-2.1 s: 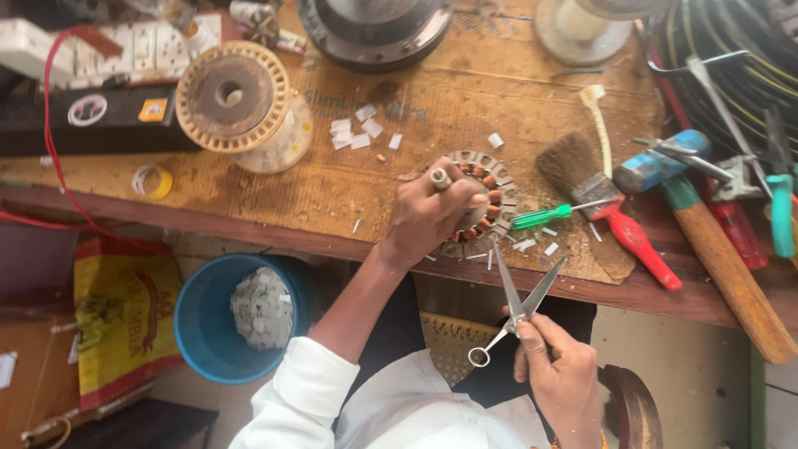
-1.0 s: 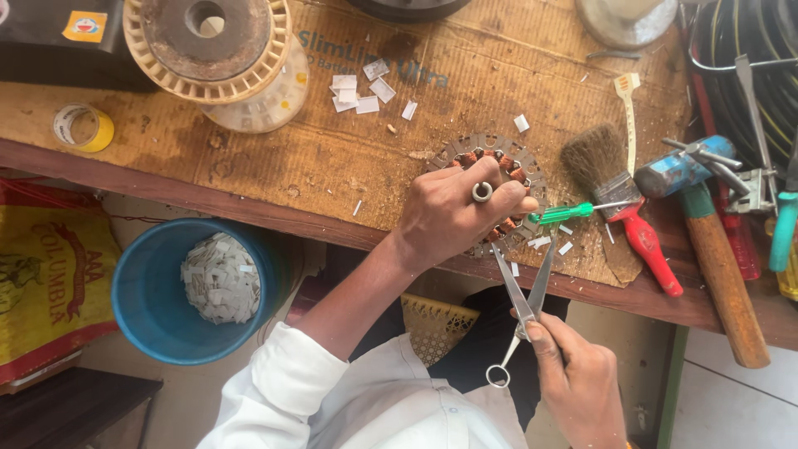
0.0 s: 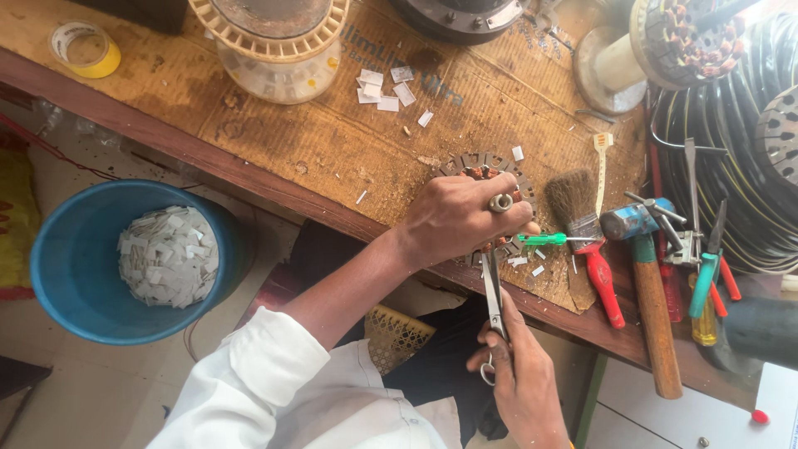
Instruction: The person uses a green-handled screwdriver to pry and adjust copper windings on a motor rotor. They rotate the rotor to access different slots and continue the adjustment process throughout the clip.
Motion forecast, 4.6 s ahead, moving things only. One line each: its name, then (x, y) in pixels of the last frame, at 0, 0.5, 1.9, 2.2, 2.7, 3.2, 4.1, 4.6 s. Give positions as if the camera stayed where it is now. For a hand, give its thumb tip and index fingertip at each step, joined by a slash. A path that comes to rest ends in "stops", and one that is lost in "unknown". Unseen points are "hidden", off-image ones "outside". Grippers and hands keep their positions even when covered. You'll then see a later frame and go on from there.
motor rotor with copper windings and shaft: (486, 207) (494, 200) (483, 176) (470, 162) (465, 161) (471, 162) (448, 143) (449, 141)
steel scissors: (494, 309) (489, 299) (575, 270) (510, 209) (488, 193) (498, 208) (567, 262) (603, 298)
left hand: (529, 234)/(521, 209) (529, 244)/(524, 221) (451, 122)/(447, 147) (428, 96)/(436, 126) (434, 96)/(438, 127) (436, 92)/(439, 119) (404, 74)/(416, 102) (411, 73)/(423, 101)
right hand: (492, 339)/(500, 288) (493, 311)/(487, 273) (542, 256)/(521, 241) (468, 205)/(470, 182) (459, 204)/(456, 191) (466, 203)/(467, 192) (537, 243)/(529, 236) (579, 287)/(559, 270)

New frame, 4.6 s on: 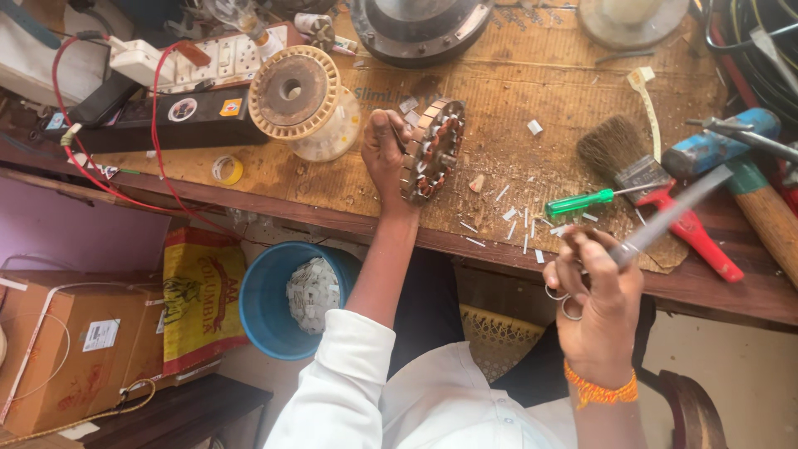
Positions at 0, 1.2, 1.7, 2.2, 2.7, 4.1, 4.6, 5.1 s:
motor rotor with copper windings and shaft: (431, 152) (432, 150) (432, 149) (438, 147) (436, 145) (421, 168) (423, 165) (411, 174)
steel scissors: (623, 252) (451, 166) (612, 157) (457, 181) (476, 195) (478, 176) (487, 189) (461, 208)
left hand: (376, 115)/(402, 130) (373, 113)/(401, 127) (372, 116)/(401, 129) (376, 112)/(404, 127) (377, 114)/(405, 128) (361, 167)/(377, 151) (367, 228)/(350, 206) (412, 227)/(411, 198)
right hand: (588, 246)/(569, 236) (429, 182)/(438, 166) (572, 144)/(571, 132) (440, 187)/(447, 161) (456, 194)/(460, 179) (443, 191)/(445, 186) (447, 198)/(452, 193) (436, 207)/(438, 197)

